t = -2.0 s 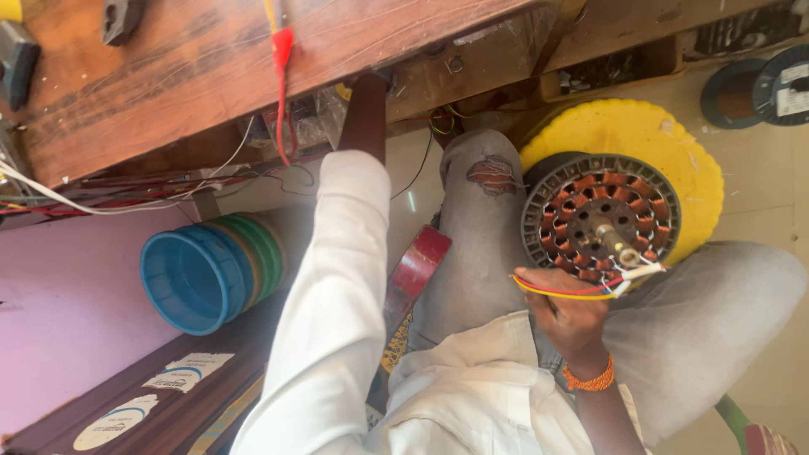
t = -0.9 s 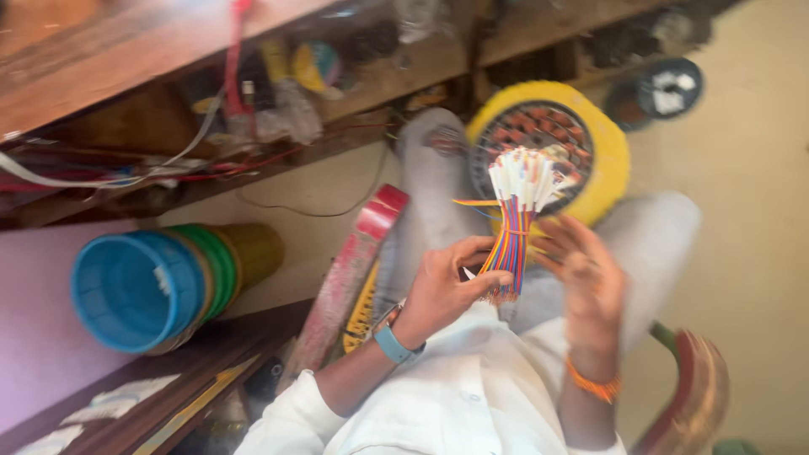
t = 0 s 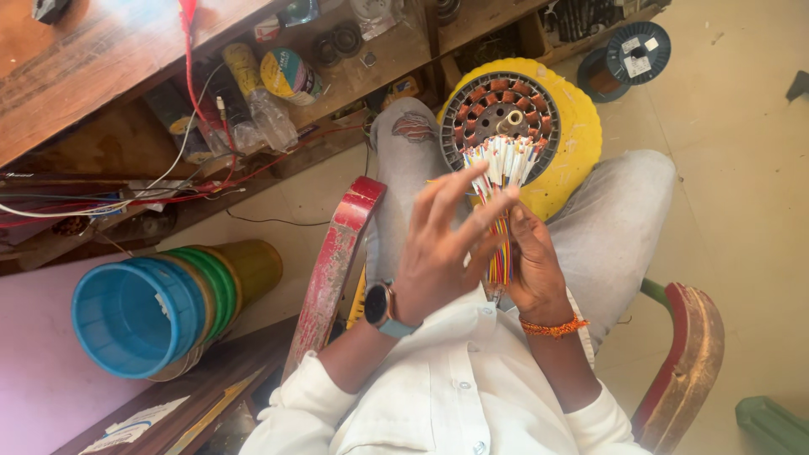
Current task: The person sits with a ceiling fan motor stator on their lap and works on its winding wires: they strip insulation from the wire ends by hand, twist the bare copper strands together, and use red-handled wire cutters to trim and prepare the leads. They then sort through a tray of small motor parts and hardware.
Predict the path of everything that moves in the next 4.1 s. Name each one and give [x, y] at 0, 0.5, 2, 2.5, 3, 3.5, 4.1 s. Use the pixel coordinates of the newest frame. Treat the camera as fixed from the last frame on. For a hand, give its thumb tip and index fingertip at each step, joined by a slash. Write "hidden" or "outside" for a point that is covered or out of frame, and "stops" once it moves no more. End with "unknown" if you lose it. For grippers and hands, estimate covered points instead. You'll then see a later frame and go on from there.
bundle of coloured wires with white sleeves: [501, 196] [513, 188] [529, 188] [520, 189] [507, 189] [513, 191] [472, 199]
left hand: [498, 237]/[511, 196] [508, 262]/[512, 225] [515, 271]/[520, 258] [489, 260]/[487, 235] [489, 236]/[491, 196] [458, 247]/[467, 236] [459, 240]/[468, 221]
right hand: [521, 213]/[496, 195] [529, 207]/[508, 185] [535, 205]/[540, 183] [523, 205]/[531, 182] [517, 207]/[523, 186] [517, 204]/[529, 183] [478, 218]/[493, 197]

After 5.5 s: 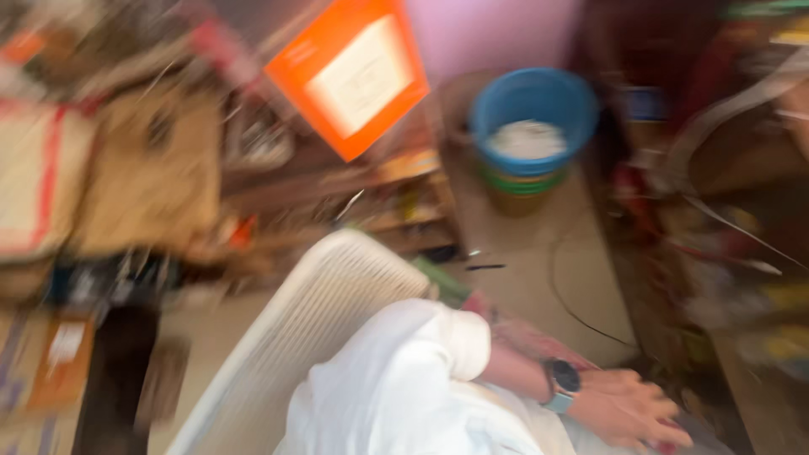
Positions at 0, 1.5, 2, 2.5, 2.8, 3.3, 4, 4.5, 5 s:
plastic tray of small metal parts: [257, 130] [258, 134] [211, 168] outside outside outside outside outside outside
left hand: outside [241, 126]/[236, 132] [212, 174]/[217, 167] outside/[639, 442] [570, 454]/[581, 448] outside outside outside outside

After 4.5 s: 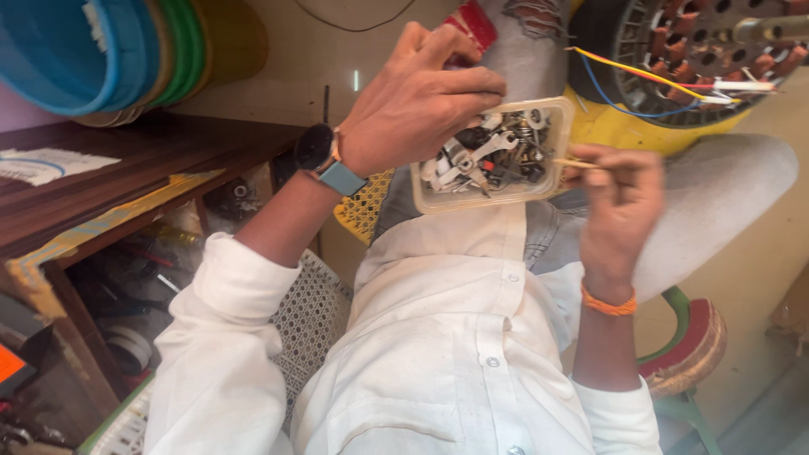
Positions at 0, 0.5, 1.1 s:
small thin tan stick: [575, 163] [605, 163] hidden
left hand: [476, 125]/[493, 102] [482, 117]/[499, 96] [485, 109]/[500, 96]
right hand: [588, 169]/[600, 162] [611, 165]/[624, 145] [502, 154]/[488, 135]

